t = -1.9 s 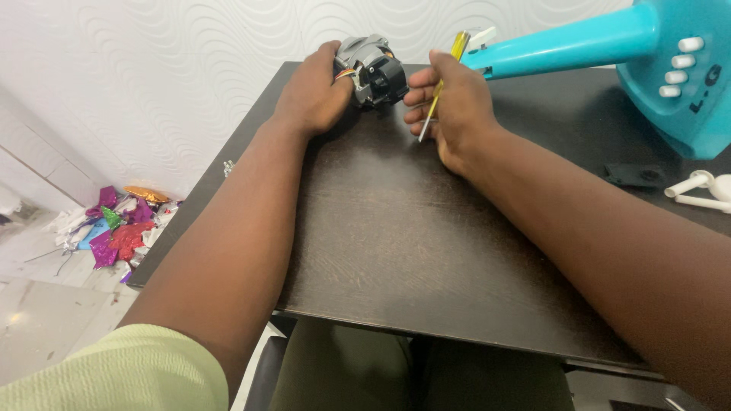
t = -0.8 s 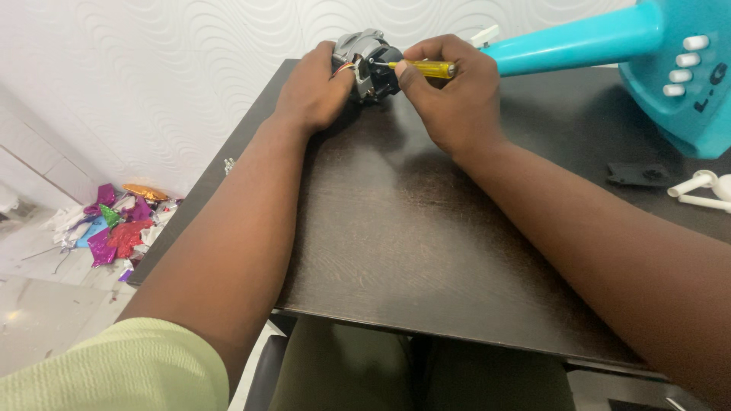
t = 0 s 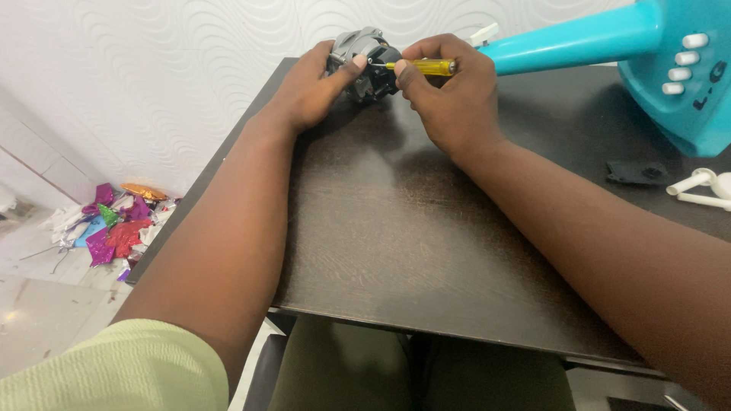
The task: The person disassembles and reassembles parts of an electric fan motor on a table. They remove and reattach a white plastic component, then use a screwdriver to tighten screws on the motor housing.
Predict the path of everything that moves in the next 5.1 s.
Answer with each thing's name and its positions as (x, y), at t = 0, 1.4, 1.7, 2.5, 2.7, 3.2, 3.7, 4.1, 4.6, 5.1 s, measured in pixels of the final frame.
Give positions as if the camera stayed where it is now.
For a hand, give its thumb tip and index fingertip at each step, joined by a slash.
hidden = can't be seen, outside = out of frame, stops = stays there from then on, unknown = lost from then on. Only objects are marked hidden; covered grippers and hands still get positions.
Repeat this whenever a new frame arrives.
yellow-handled screwdriver: (416, 66) (410, 71) (411, 67) (407, 76) (405, 74) (398, 72) (406, 78) (401, 77) (402, 78) (408, 84)
right hand: (398, 66)/(406, 59) (392, 64)/(411, 76) (398, 71)/(418, 73) (402, 73)/(408, 57) (406, 81)/(406, 50) (408, 74)/(414, 55) (403, 83)/(408, 40) (411, 75)/(415, 43) (410, 83)/(412, 42) (408, 95)/(410, 41)

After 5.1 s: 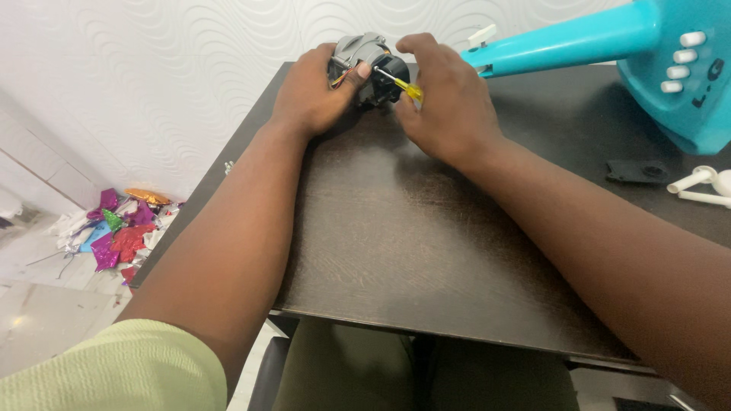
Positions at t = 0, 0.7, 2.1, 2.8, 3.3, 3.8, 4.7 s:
left hand: (368, 69)/(341, 51) (368, 67)/(338, 50) (369, 68)/(339, 49) (368, 69)/(341, 54) (368, 67)/(341, 52) (367, 69)/(338, 47) (377, 74)/(379, 59)
right hand: (405, 97)/(406, 43) (406, 90)/(414, 56) (402, 94)/(411, 40) (418, 92)/(423, 54) (409, 90)/(412, 55) (407, 102)/(407, 61) (406, 102)/(404, 69)

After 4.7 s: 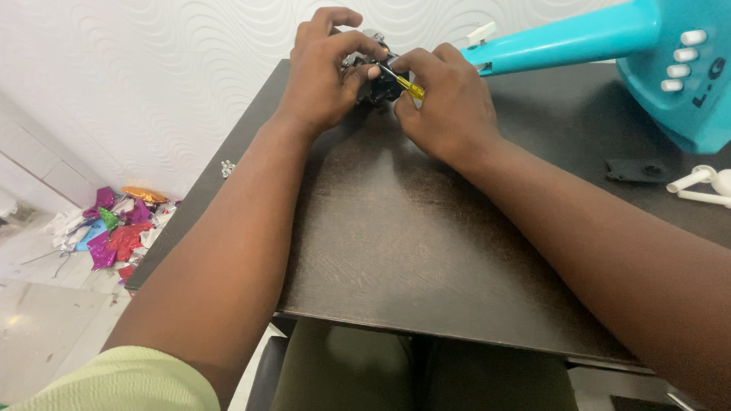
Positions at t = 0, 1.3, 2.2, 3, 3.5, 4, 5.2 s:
small metal screw: hidden hidden (371, 62) (325, 115) (298, 146) (274, 156) (248, 162)
left hand: (375, 72)/(377, 56) (376, 74)/(375, 59) (370, 74)/(370, 61) (310, 139)/(313, 130) (302, 160)/(298, 152) (272, 172)/(266, 156) (255, 175)/(224, 149)
right hand: (405, 100)/(402, 66) (395, 102)/(410, 89) (393, 93)/(408, 96) (391, 100)/(409, 102) stops

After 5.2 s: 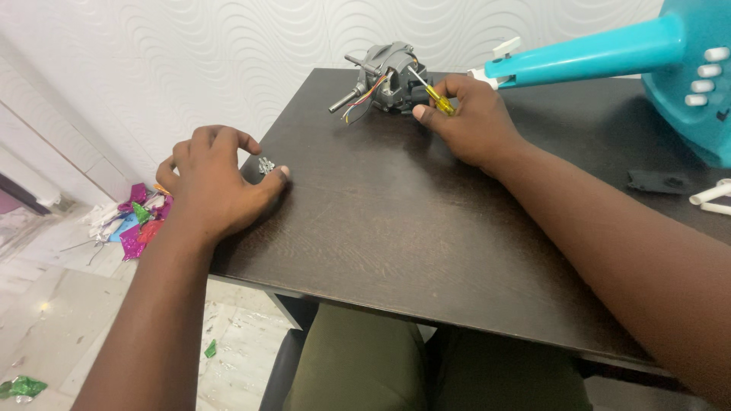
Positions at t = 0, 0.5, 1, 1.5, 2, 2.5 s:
left hand: (281, 179)/(255, 154) (288, 184)/(269, 172) (291, 186)/(270, 166) (292, 186)/(273, 171) (290, 183)/(264, 160) (292, 186)/(273, 173)

